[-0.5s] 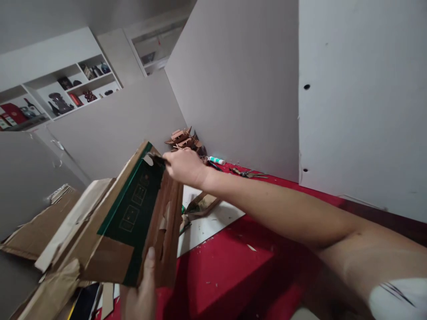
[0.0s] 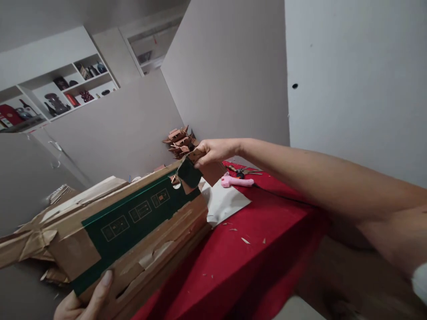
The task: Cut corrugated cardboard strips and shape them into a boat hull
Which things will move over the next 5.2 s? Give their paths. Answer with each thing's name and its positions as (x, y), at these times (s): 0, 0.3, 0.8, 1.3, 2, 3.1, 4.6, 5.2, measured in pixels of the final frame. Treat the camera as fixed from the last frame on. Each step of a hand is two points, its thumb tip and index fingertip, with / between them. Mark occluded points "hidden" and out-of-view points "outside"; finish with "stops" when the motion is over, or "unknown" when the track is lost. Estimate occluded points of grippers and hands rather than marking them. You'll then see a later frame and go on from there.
corrugated cardboard sheet with green stripe: (137, 238) (149, 232) (143, 246) (149, 232) (107, 186) (147, 209) (137, 180) (111, 244)
right hand: (197, 170)/(191, 171) (201, 171)/(199, 172) (178, 188)/(177, 189) (175, 207)/(177, 211) outside (168, 211)/(165, 215) (177, 226)/(169, 222) (174, 255)/(170, 244)

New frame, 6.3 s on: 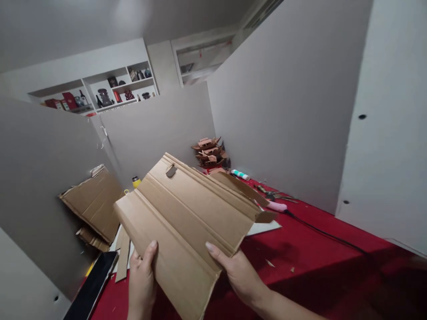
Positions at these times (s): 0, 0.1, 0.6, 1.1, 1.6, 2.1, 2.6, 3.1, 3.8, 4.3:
corrugated cardboard sheet with green stripe: (187, 227) (185, 227) (185, 220) (174, 223) (108, 182) (123, 188) (126, 185) (141, 181) (161, 180) (164, 184)
scissors with orange and green handles: hidden hidden hidden hidden (182, 213) (191, 220) (202, 229) (228, 243) (235, 242) (239, 242)
left hand: (156, 240)/(155, 236) (156, 242)/(154, 239) (181, 257)/(173, 242) (175, 259)/(167, 245) (128, 222)/(117, 216) (137, 219)/(130, 213) (132, 220)/(127, 215) (148, 216)/(142, 209) (165, 217)/(158, 208) (172, 220)/(161, 210)
right hand: (210, 242)/(203, 228) (210, 244)/(202, 230) (210, 235)/(204, 220) (206, 233)/(196, 224) (194, 222)/(192, 218) unknown

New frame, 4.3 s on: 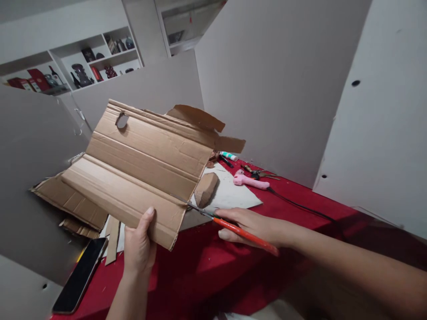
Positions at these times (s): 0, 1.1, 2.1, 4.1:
corrugated cardboard sheet with green stripe: (143, 171) (155, 174) (165, 182) (176, 192)
scissors with orange and green handles: (219, 221) (227, 227) (226, 242) (229, 240)
left hand: (152, 207)/(142, 197) (164, 214)/(154, 204) (159, 226)/(153, 219) (165, 229)/(159, 211)
right hand: (215, 234)/(224, 232) (222, 240)/(236, 242) (222, 262)/(242, 259) (219, 251)/(234, 269)

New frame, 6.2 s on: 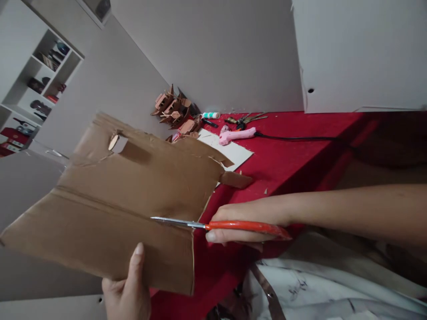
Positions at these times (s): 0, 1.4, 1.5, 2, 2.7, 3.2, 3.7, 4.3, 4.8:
corrugated cardboard sheet with green stripe: (123, 204) (186, 219) (186, 220) (183, 217) (182, 219) (181, 221) (182, 225) (190, 233) (192, 242)
scissors with orange and green handles: (212, 226) (285, 258) (283, 258) (274, 260) (260, 262) (247, 258) (259, 266) (281, 284) (285, 286)
left hand: (142, 247)/(138, 247) (159, 249)/(166, 227) (164, 257)/(171, 232) (217, 270)/(216, 245) (215, 273)/(216, 249) (218, 282)/(220, 254) (174, 283)/(166, 270) (187, 281)/(191, 277) (210, 272)/(198, 260)
right hand: (210, 240)/(235, 246) (279, 258)/(310, 292) (277, 260)/(308, 292) unknown

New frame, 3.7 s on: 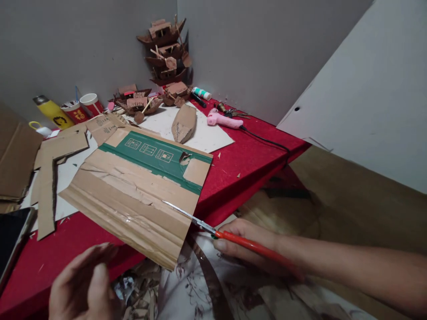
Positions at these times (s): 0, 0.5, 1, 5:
corrugated cardboard sheet with green stripe: (140, 187) (145, 199) (142, 210) (117, 207)
scissors with orange and green handles: (220, 235) (239, 251) (241, 252) hidden
left hand: (108, 260)/(98, 243) (129, 254)/(132, 249) (160, 242)/(144, 229) (120, 241)/(111, 224)
right hand: (214, 250)/(241, 252) (235, 260)/(263, 270) (241, 265)/(266, 270) unknown

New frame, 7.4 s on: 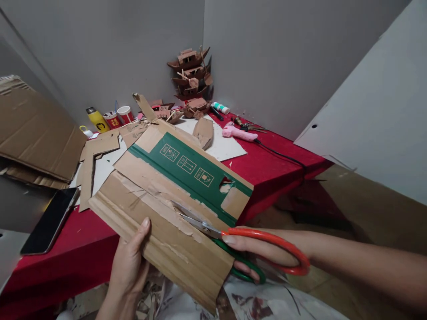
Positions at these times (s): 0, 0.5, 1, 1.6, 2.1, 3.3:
corrugated cardboard sheet with green stripe: (172, 204) (174, 204) (168, 197) (160, 185) (145, 179) (134, 157)
scissors with orange and green handles: (225, 237) (215, 228) (191, 214) (175, 196) (159, 187) (147, 166)
left hand: (149, 219)/(144, 209) (159, 223)/(151, 212) (147, 216)/(143, 206) (135, 206)/(138, 197) (124, 198)/(127, 186) (108, 172)/(113, 164)
right hand: (223, 237)/(248, 269) (212, 239)/(239, 245) (185, 224)/(210, 230) (170, 200)/(176, 220) (149, 195)/(174, 206) (138, 172)/(164, 181)

